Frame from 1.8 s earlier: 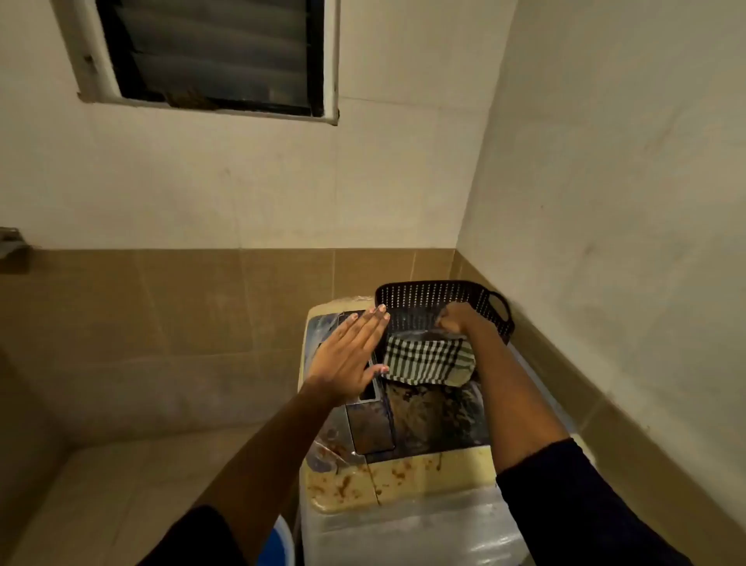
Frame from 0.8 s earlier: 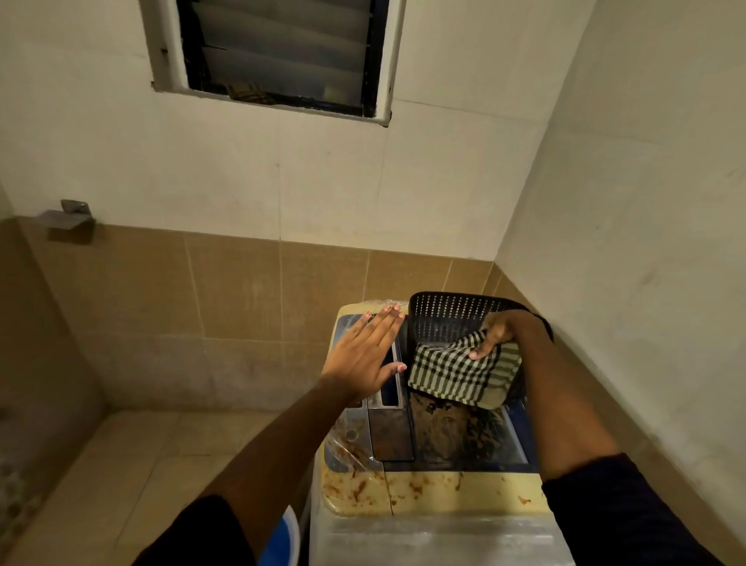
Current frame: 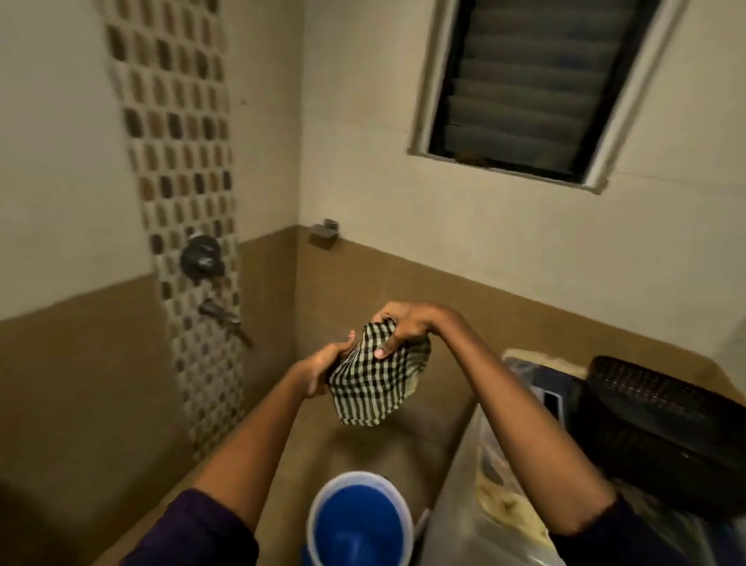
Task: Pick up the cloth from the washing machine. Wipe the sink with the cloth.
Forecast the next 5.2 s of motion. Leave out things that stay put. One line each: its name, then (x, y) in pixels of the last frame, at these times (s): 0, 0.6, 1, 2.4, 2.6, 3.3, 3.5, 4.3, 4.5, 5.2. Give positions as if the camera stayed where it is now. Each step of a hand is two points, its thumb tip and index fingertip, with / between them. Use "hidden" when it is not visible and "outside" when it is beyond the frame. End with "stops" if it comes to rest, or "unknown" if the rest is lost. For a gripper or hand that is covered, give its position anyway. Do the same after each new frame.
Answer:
black and cream checkered cloth: (375, 376) outside outside outside outside outside outside outside outside outside
left hand: (358, 334)/(370, 360) outside outside outside outside outside outside unknown
right hand: (376, 356)/(372, 342) outside outside outside outside outside outside outside outside outside

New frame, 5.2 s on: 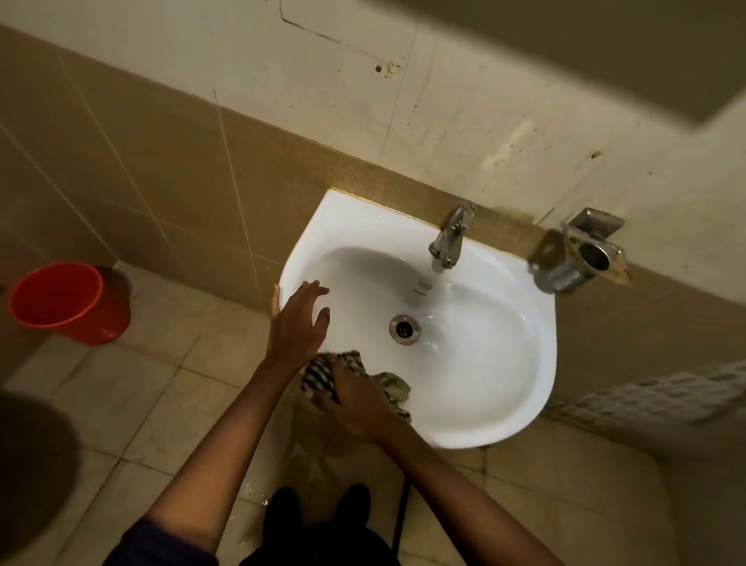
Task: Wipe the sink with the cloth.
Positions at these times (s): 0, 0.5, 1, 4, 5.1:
black and cream checkered cloth: (353, 382) (489, 396) (463, 399) (396, 373) (492, 336)
left hand: (325, 310)/(327, 291) (367, 349)/(364, 354) (377, 348)/(365, 320) (375, 337)/(361, 288) (377, 340)/(361, 290)
right hand: (303, 389)/(320, 353) (450, 402)/(444, 390) (435, 411)/(419, 401) (380, 388)/(365, 368) (455, 354)/(443, 337)

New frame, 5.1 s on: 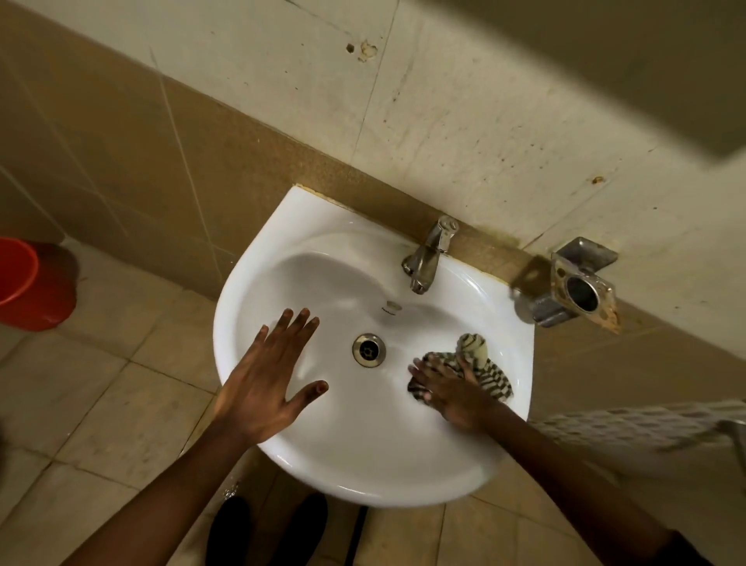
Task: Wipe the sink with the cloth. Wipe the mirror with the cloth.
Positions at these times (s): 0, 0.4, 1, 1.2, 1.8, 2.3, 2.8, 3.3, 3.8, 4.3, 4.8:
black and cream checkered cloth: (464, 370) (371, 469) (460, 376) (474, 314) hidden hidden hidden hidden hidden hidden hidden
left hand: (327, 379)/(314, 315) (325, 379)/(317, 319) (456, 375)/(437, 337) (569, 295)/(526, 249) unknown
right hand: (421, 389)/(410, 364) (332, 487)/(313, 458) (472, 348)/(466, 285) (482, 275)/(538, 169) unknown

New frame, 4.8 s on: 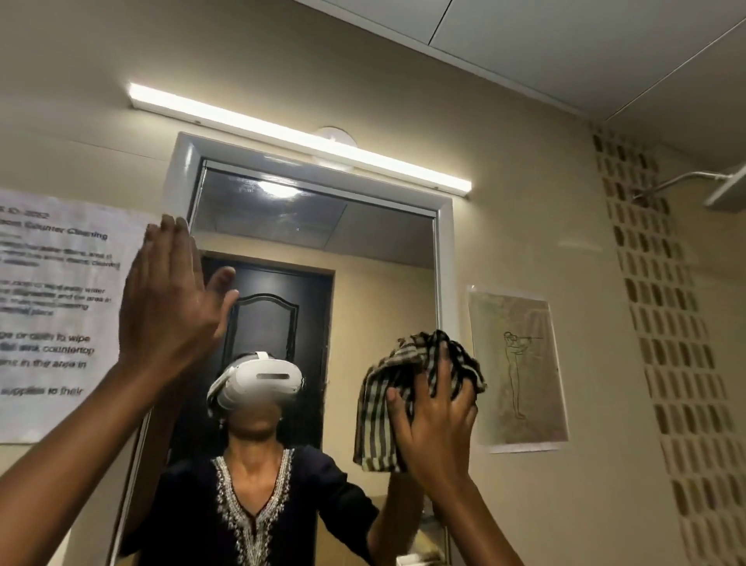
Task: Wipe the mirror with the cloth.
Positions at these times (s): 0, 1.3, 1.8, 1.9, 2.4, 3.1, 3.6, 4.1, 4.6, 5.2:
black and cream checkered cloth: (411, 394) (404, 334) (297, 494) (307, 505) (266, 267) (198, 258) (156, 478) outside outside (269, 437)
left hand: (233, 272)/(180, 219) (247, 303)/(216, 238) (246, 301)/(212, 236) (245, 301)/(213, 236) (242, 297)/(199, 225) (206, 277)/(172, 229) (149, 314)/(164, 270) (126, 340)/(146, 289) (172, 432)/(153, 367) (216, 492)/(189, 410)
right hand: (394, 386)/(409, 361) (382, 333)/(395, 299) (275, 513)/(250, 457) (297, 542)/(265, 491) (224, 292)/(217, 245) (160, 282)/(155, 232) (124, 512)/(112, 464) outside outside/(221, 558) (235, 447)/(238, 386)

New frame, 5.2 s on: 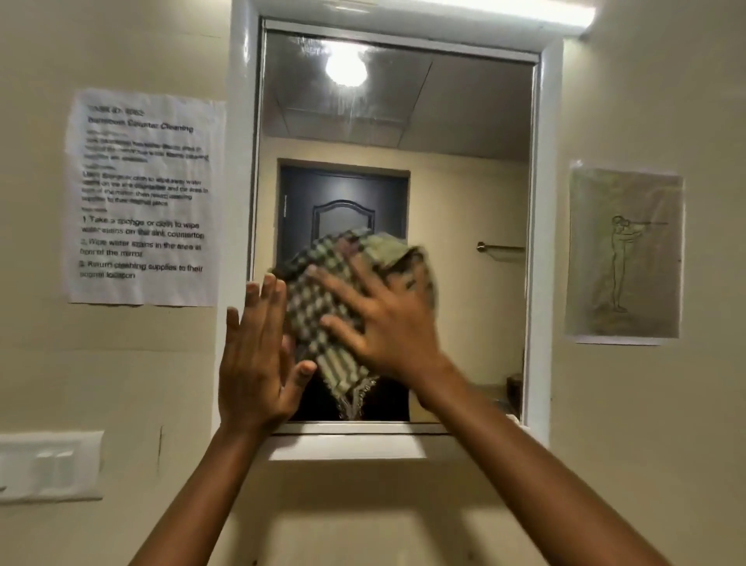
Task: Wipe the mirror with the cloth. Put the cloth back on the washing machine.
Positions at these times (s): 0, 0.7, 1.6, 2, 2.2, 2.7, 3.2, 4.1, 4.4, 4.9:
black and cream checkered cloth: (353, 306) (360, 133) (506, 359) (410, 443) (342, 437) (483, 435) (547, 452) outside outside outside
left hand: (313, 341)/(283, 276) (322, 353)/(288, 282) (321, 351)/(290, 289) (324, 350)/(301, 290) (306, 352)/(281, 297) (317, 348)/(295, 292) (320, 345)/(295, 292) outside outside outside
right hand: (325, 312)/(322, 261) (336, 138)/(342, 86) (499, 357)/(509, 312) (393, 468)/(387, 416) (332, 456)/(305, 428) (493, 454)/(464, 440) (567, 501)/(535, 433) outside outside outside

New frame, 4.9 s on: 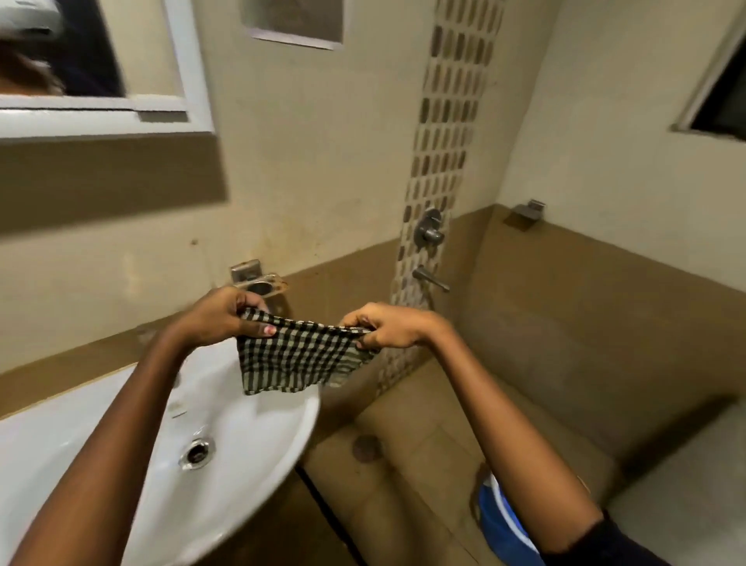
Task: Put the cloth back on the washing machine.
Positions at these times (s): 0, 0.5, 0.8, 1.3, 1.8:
black and cream checkered cloth: (303, 354) (608, 377) outside outside outside
left hand: (272, 336)/(268, 330) (572, 343)/(585, 340) outside outside outside
right hand: (361, 340)/(340, 339) (686, 374)/(655, 363) outside outside outside

